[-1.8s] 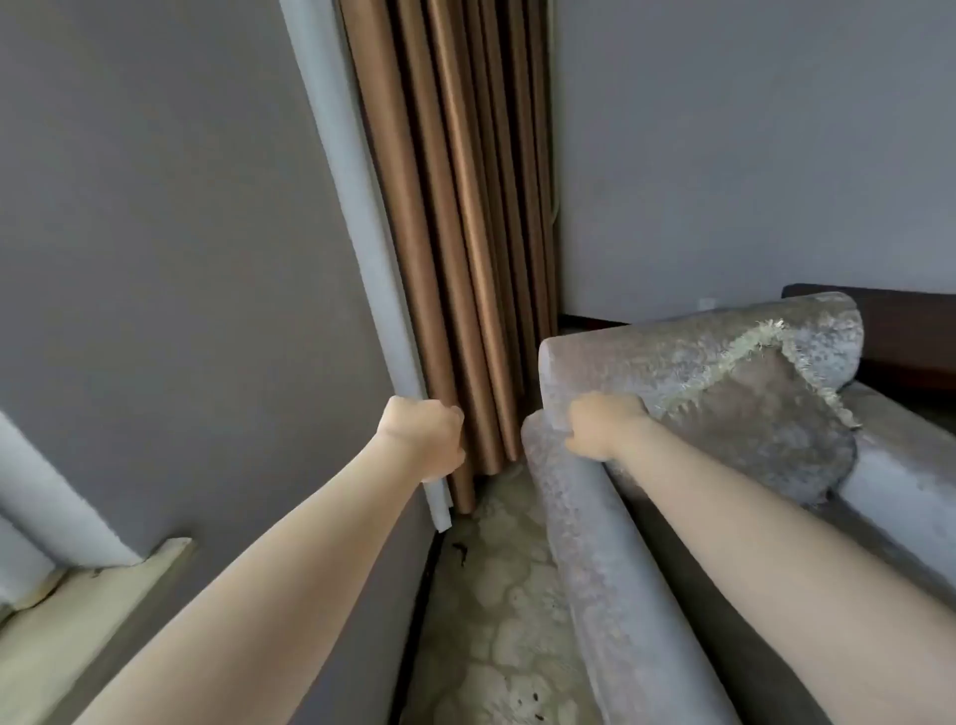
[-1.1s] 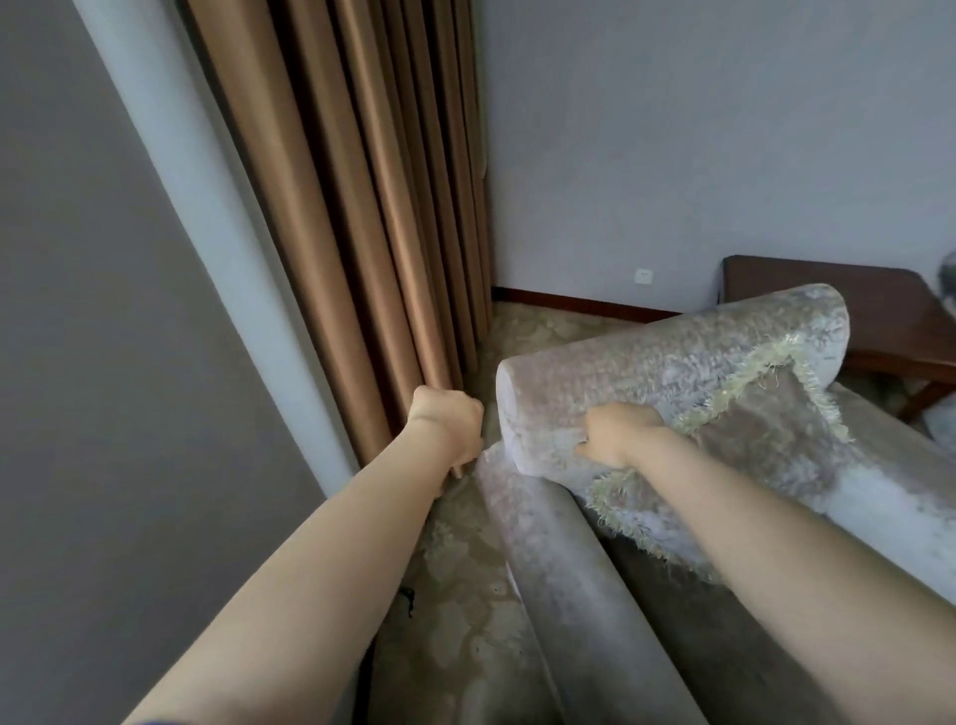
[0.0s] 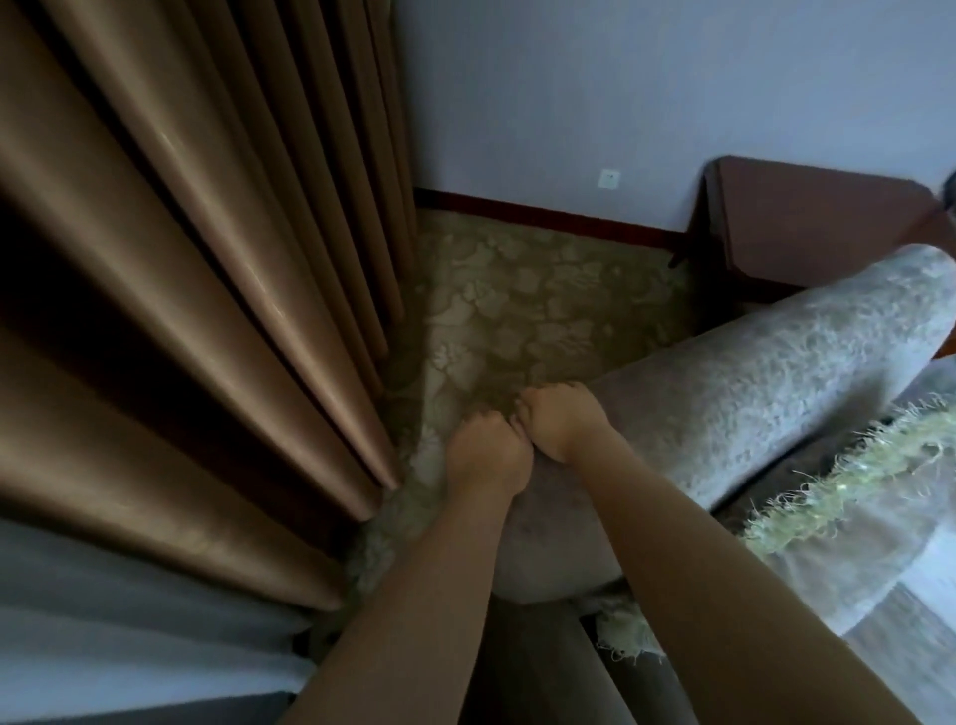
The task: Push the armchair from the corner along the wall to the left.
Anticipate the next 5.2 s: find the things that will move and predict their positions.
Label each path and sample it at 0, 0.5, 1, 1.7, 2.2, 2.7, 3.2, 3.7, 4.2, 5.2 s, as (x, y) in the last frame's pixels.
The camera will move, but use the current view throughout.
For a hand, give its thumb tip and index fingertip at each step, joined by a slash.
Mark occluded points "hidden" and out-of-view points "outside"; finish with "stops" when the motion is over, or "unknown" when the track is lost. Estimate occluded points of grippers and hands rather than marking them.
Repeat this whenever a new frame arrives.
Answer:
gray velvet armchair: (732, 486) (744, 523) (725, 584) (693, 558) (727, 601) (713, 625) (693, 623) (714, 661) outside outside
left hand: (510, 411)/(496, 428) (506, 425)/(496, 441) (474, 494)/(461, 503) (473, 475)/(461, 488) (464, 518)/(458, 524) (442, 555)/(434, 568) (440, 548)/(438, 555) (443, 561)/(437, 572) (418, 718)/(420, 718) (409, 711)/(407, 702)
right hand: (514, 400)/(524, 409) (515, 412)/(530, 421) (484, 474)/(502, 472) (485, 455)/(505, 481) (485, 486)/(497, 476) (460, 538)/(484, 543) (463, 528)/(485, 544) (459, 538)/(478, 525) (437, 670)/(463, 629) (422, 670)/(451, 639)

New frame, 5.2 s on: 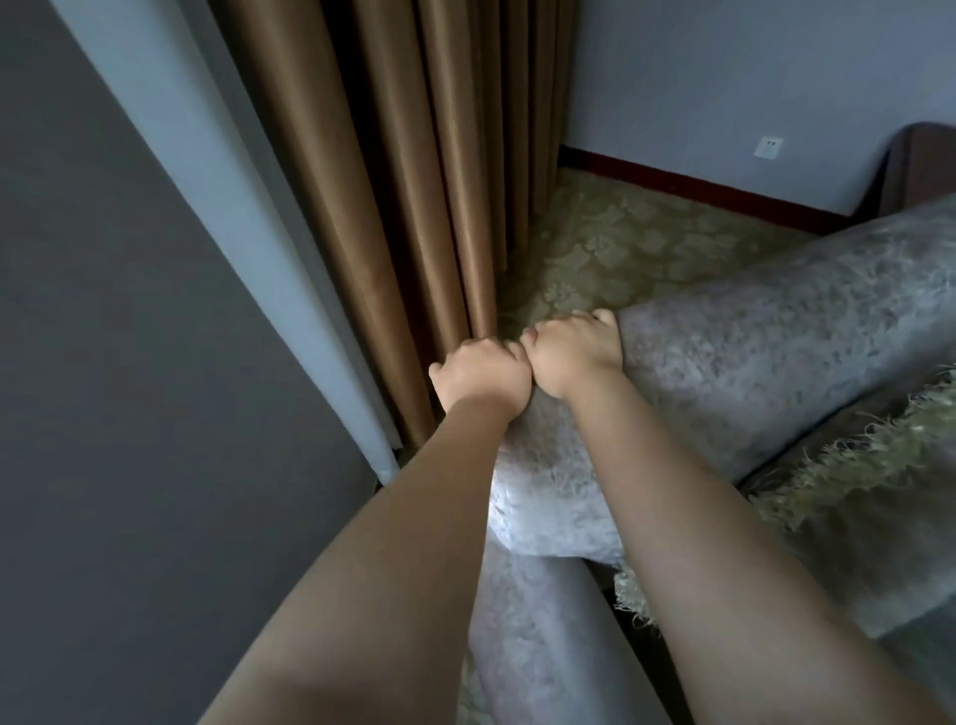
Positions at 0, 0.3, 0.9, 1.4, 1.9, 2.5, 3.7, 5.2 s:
gray velvet armchair: (747, 456) (773, 478) (747, 545) (721, 538) (776, 622) outside outside outside
left hand: (508, 336)/(501, 361) (497, 363)/(494, 390) (456, 441)/(450, 460) (451, 423)/(446, 456) (436, 511)/(438, 530) (390, 645)/(396, 651) (378, 717)/(390, 709) outside
right hand: (519, 329)/(540, 342) (521, 348)/(534, 360) (482, 419)/(502, 431) (474, 403)/(494, 422) (467, 478)/(485, 473) (425, 595)/(449, 588) (423, 644)/(449, 610) outside

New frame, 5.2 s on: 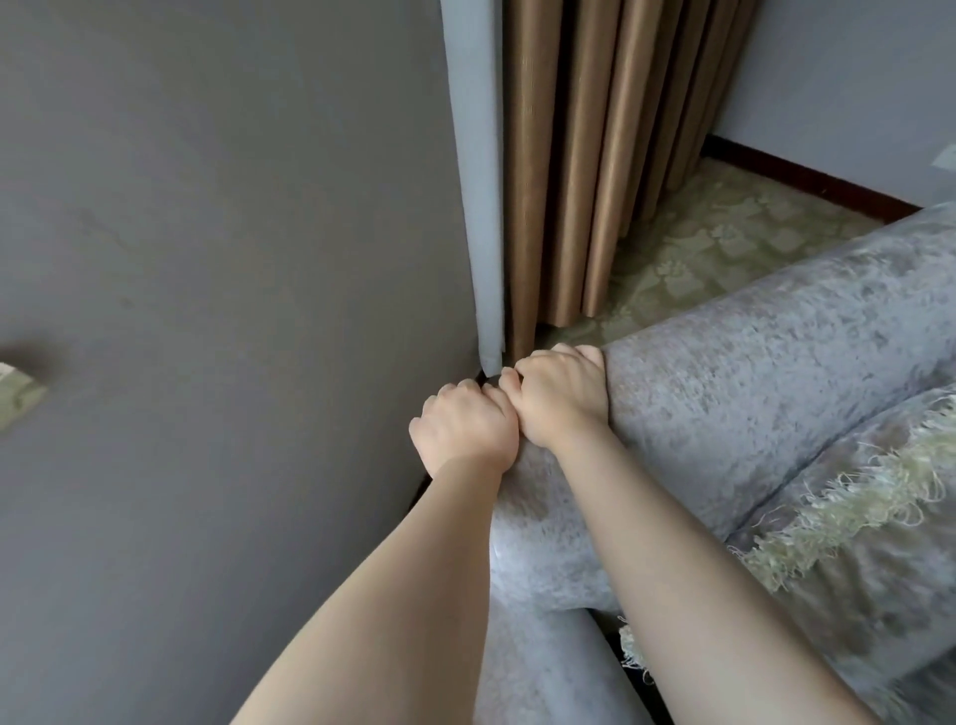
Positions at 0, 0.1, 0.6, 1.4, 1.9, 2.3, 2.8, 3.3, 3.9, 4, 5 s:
gray velvet armchair: (754, 486) (784, 508) (836, 577) (772, 651) (787, 652) outside outside outside outside outside outside
left hand: (479, 385)/(482, 412) (489, 404)/(490, 431) (484, 465)/(479, 485) (449, 520)/(448, 547) (446, 524)/(451, 562) (442, 638)/(446, 666) (417, 697)/outside (416, 684)/outside (418, 711)/outside outside outside
right hand: (511, 363)/(527, 389) (523, 382)/(538, 407) (520, 433)/(531, 443) (489, 485)/(506, 504) (484, 491)/(502, 508) (482, 588)/(499, 574) (466, 641)/(487, 636) (467, 619)/(489, 641) (469, 648)/(484, 623) (477, 663)/(492, 631) outside

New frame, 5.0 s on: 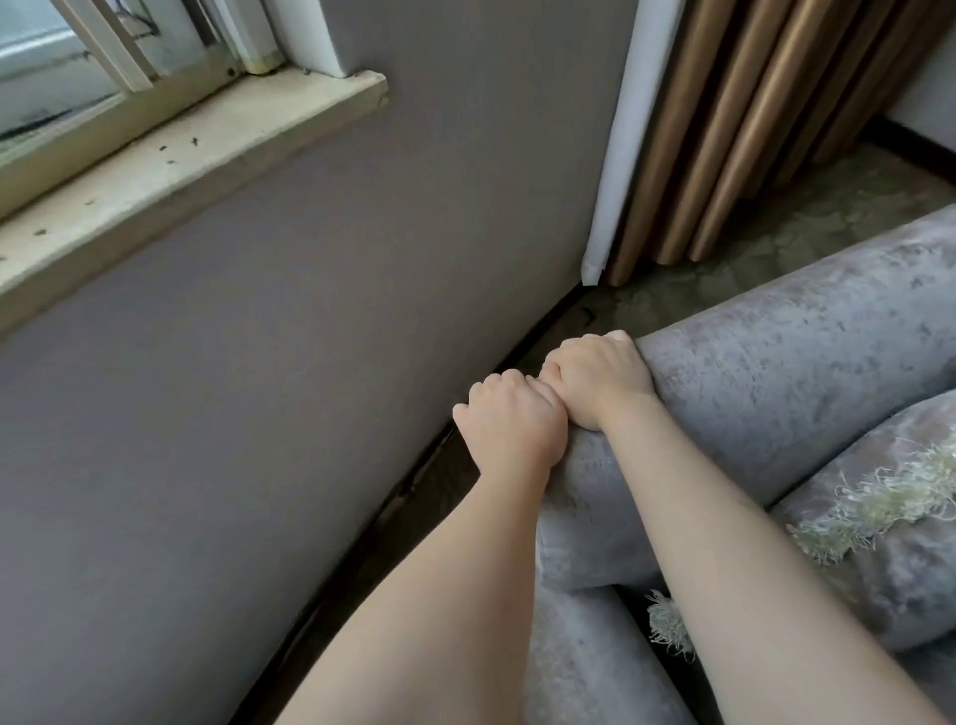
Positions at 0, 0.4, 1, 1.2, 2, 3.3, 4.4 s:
gray velvet armchair: (777, 478) (777, 486) (853, 542) (855, 587) (791, 598) (806, 709) outside
left hand: (521, 377)/(526, 409) (524, 371)/(525, 404) (535, 421)/(537, 450) (520, 469)/(524, 496) (489, 467)/(491, 501) (452, 567)/(462, 596) outside
right hand: (545, 358)/(554, 376) (549, 352)/(562, 381) (562, 395)/(569, 406) (548, 439)/(562, 444) (524, 435)/(538, 459) (488, 528)/(513, 554) (509, 691)/(523, 666)

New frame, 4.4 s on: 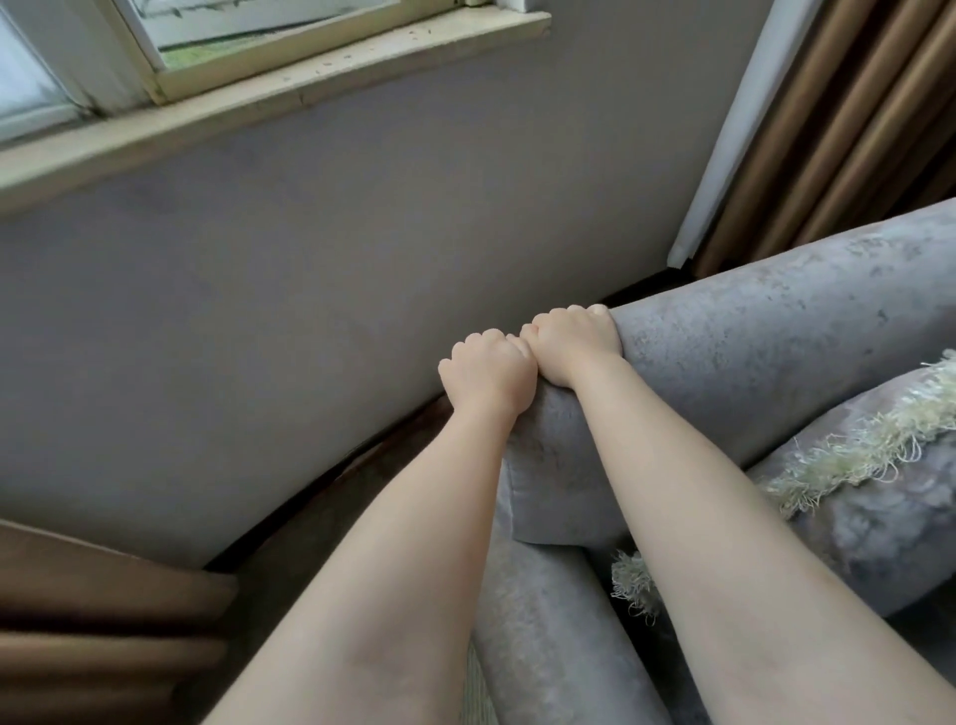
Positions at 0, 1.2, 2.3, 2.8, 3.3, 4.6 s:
gray velvet armchair: (747, 463) (762, 497) (670, 494) (748, 540) (750, 682) (788, 696)
left hand: (500, 340)/(502, 360) (490, 363)/(491, 390) (456, 387)/(458, 411) (467, 405)/(468, 427) (430, 494)/(430, 511) (434, 505)/(429, 512)
right hand: (531, 321)/(540, 340) (523, 340)/(527, 354) (489, 365)/(499, 392) (507, 380)/(506, 395) (461, 465)/(474, 472) (477, 470)/(485, 472)

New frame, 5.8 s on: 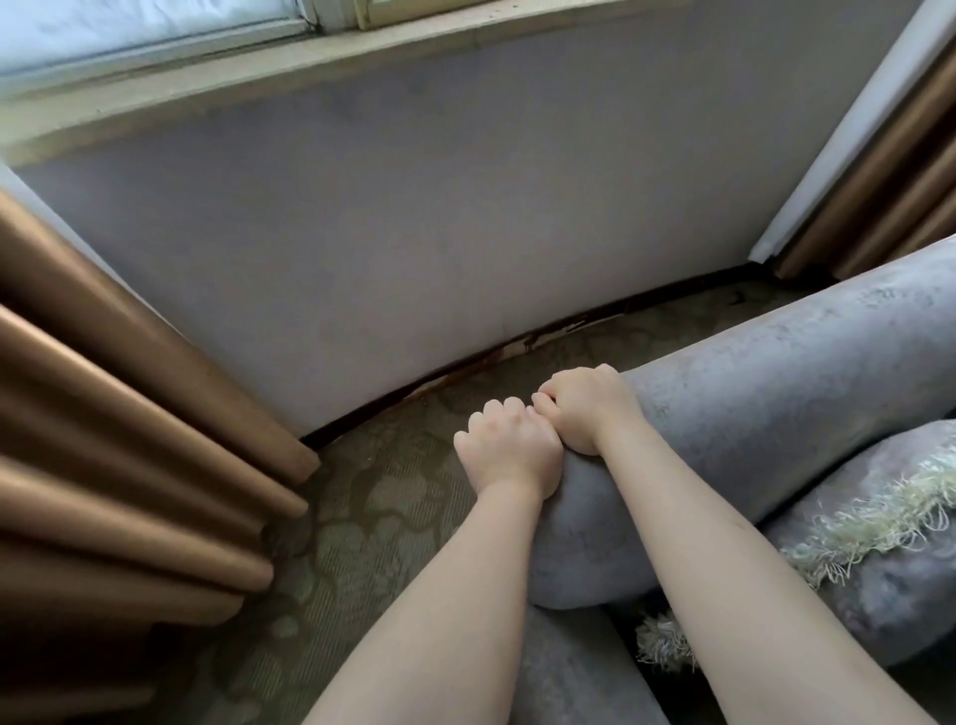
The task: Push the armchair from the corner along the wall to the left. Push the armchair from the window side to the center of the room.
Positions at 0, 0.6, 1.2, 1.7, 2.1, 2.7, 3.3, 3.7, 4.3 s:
gray velvet armchair: (769, 501) (778, 490) (756, 538) (774, 554) (797, 622) (780, 706) stops
left hand: (523, 407)/(516, 425) (533, 443)/(517, 448) (496, 534)/(482, 533) (499, 524)/(484, 529) (410, 509)/(416, 433) (557, 380)/(616, 318) (703, 286)/(802, 251) (739, 236)/(825, 218) outside
right hand: (542, 389)/(563, 416) (566, 425)/(563, 425) (522, 506)/(530, 500) (519, 497)/(530, 503) (491, 495)/(518, 505) (550, 423)/(636, 425) (695, 309)/(767, 329) (730, 273)/(795, 294) outside

